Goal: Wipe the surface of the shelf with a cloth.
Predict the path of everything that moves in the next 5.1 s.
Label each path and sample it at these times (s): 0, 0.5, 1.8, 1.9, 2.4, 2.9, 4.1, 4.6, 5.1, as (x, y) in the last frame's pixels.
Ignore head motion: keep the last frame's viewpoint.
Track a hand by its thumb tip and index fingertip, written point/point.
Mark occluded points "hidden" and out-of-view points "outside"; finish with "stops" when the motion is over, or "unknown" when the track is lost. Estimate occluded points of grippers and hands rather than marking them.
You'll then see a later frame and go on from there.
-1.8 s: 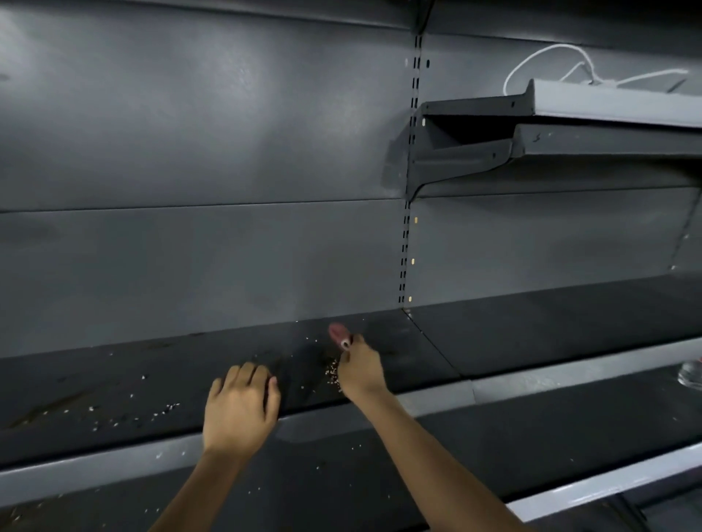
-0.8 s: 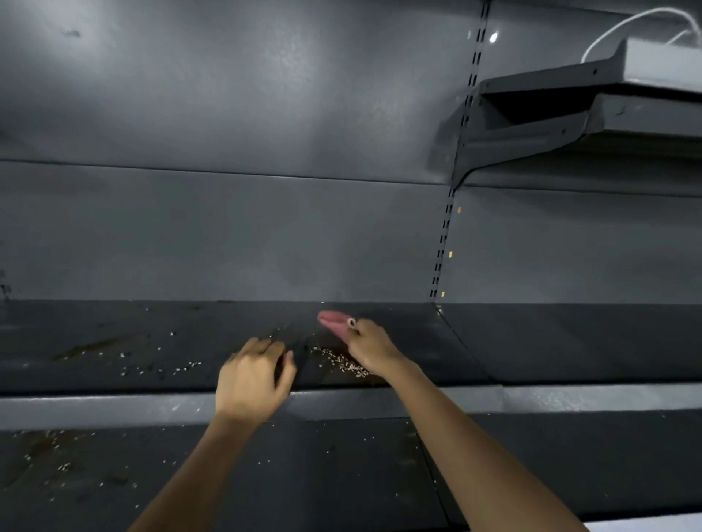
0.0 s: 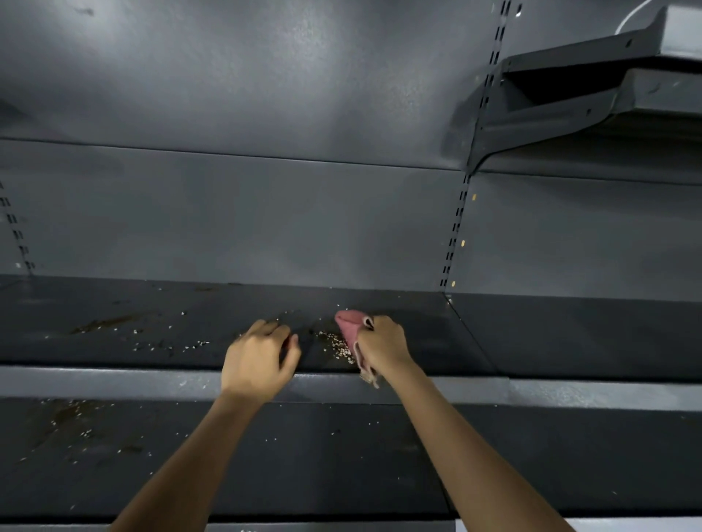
pink cloth: (353, 332) (422, 355) (322, 333) (325, 322) (361, 358) (355, 357) (342, 357) (340, 316) (345, 325)
right hand: (365, 334)/(357, 344) (429, 355)/(393, 361) (317, 334)/(321, 341) (329, 325)/(329, 325) (378, 377)/(351, 352) (375, 355)/(342, 355) (344, 362)/(334, 351) (347, 315)/(338, 311) (346, 326)/(346, 323)

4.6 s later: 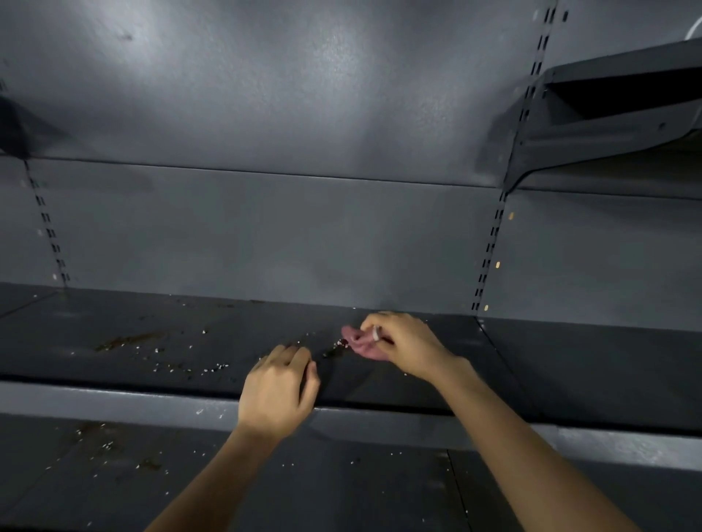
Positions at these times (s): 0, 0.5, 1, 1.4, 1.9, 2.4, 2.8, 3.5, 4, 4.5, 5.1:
pink cloth: (364, 343) (370, 353) (461, 338) (377, 332) (503, 342) (408, 321) (449, 308) (408, 308) (381, 318) (353, 303) (349, 307)
left hand: (308, 365)/(301, 376) (310, 365)/(303, 378) (313, 364)/(304, 377) (314, 365)/(303, 377) (312, 325)/(304, 337) (344, 313)/(331, 328) (348, 312)/(336, 326) (339, 313)/(330, 328) (338, 314)/(329, 328) stops
right hand: (372, 342)/(362, 338) (371, 354)/(371, 351) (467, 342)/(477, 343) (383, 327)/(388, 329) (509, 346)/(515, 344) (415, 320)/(418, 316) (453, 307)/(458, 309) (403, 299)/(396, 296) (386, 317)/(384, 317) (350, 302)/(356, 292) (343, 309)/(344, 302)

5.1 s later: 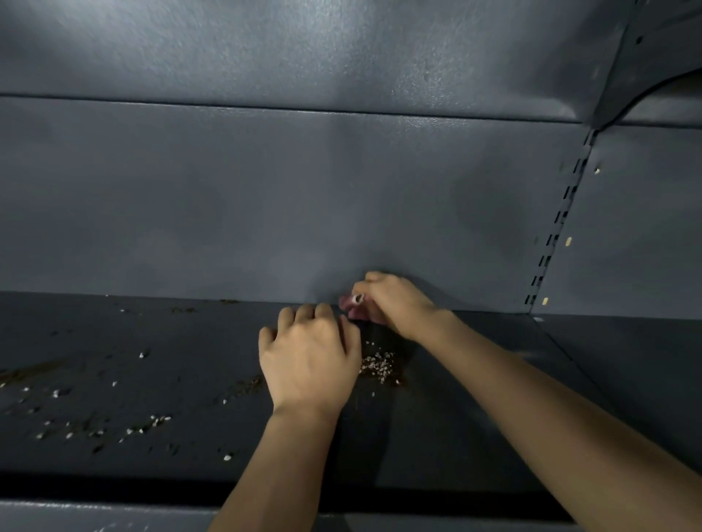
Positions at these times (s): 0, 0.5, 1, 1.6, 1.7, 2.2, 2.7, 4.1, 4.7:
pink cloth: (359, 306) (401, 307) (388, 335) (489, 350) (458, 350) (384, 343) (460, 384) (354, 459) (344, 425)
left hand: (338, 326)/(327, 349) (333, 328)/(323, 349) (332, 323)/(322, 343) (283, 379)/(274, 389) (271, 379)/(264, 390) (291, 381)/(285, 386) (268, 408)/(261, 404) (224, 372)/(223, 370) (225, 368)/(225, 371)
right hand: (350, 311)/(350, 299) (403, 295)/(394, 287) (376, 341)/(383, 337) (496, 355)/(505, 343) (466, 358)/(474, 349) (387, 336)/(394, 334) (469, 383)/(484, 371) (336, 460)/(312, 445) (333, 425)/(312, 411)

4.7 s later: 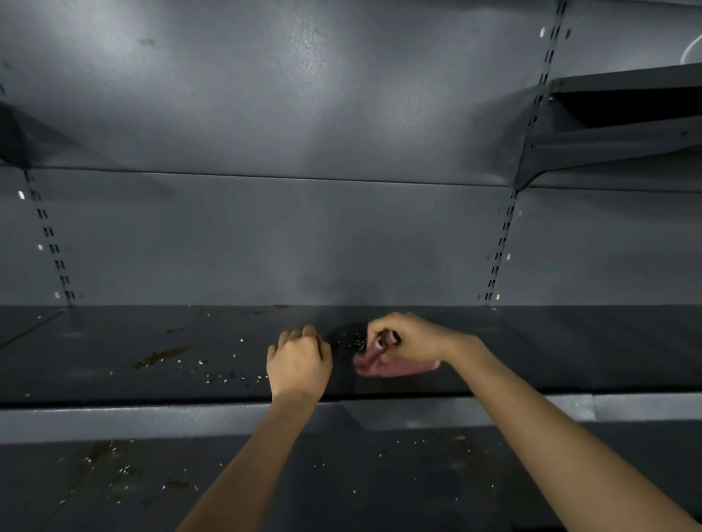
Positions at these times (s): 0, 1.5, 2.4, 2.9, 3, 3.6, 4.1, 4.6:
pink cloth: (389, 361) (359, 327) (343, 319) (361, 309) (388, 322) (354, 326) (335, 347) (312, 375)
left hand: (316, 337)/(311, 341) (261, 330)/(254, 331) (265, 324)/(261, 329) stops
right hand: (382, 362)/(371, 354) (362, 318)/(368, 326) (342, 315)/(350, 320) (359, 300)/(366, 303) (387, 316)/(396, 316) (351, 316)/(359, 316) (330, 335)/(339, 331) (307, 375)/(314, 370)

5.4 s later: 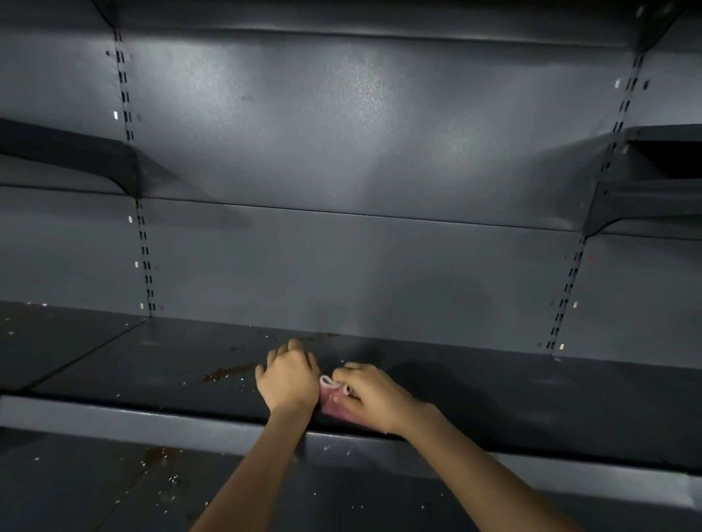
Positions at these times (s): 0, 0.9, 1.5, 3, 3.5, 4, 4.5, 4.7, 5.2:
pink cloth: (337, 401) (329, 391) (322, 406) (434, 372) (381, 356) (328, 359) (394, 370) (347, 364) (382, 377)
left hand: (302, 354)/(300, 357) (282, 350)/(282, 356) (282, 352)/(282, 358) (303, 351)/(300, 354) (302, 355)/(299, 359) (299, 347)/(297, 350) (298, 347)/(295, 350) stops
right hand: (340, 390)/(346, 393) (328, 382)/(330, 382) (321, 396)/(324, 399) (436, 356)/(443, 360) (380, 360)/(391, 349) (333, 344)/(336, 348) (395, 356)/(402, 360) (351, 359)/(354, 359) (384, 358)/(389, 360)

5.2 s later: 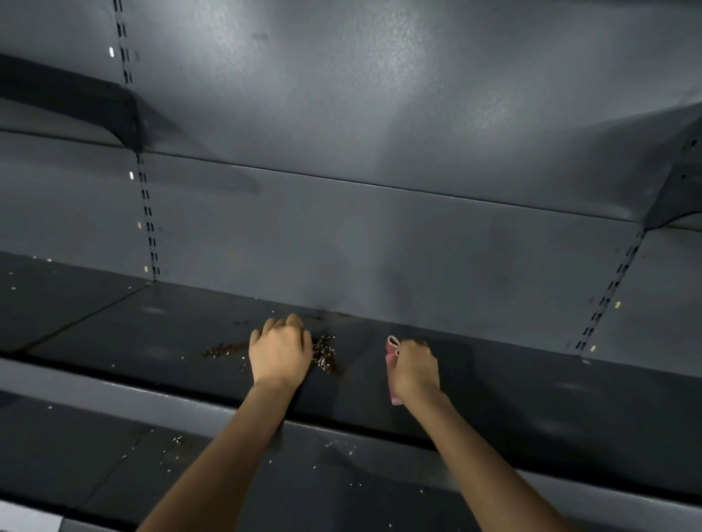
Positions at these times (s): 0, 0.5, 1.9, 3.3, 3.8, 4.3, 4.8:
pink cloth: (393, 367) (350, 337) (356, 320) (335, 326) (334, 315) (321, 296) (308, 321)
left hand: (298, 331)/(297, 334) (297, 323)/(299, 322) (248, 303)/(248, 305) (257, 301)/(255, 304) stops
right hand: (396, 349)/(401, 350) (349, 350)/(357, 339) (355, 308)/(360, 309) (328, 315)/(325, 321) (333, 316)/(334, 308) (332, 299)/(316, 284) (322, 316)/(297, 310)

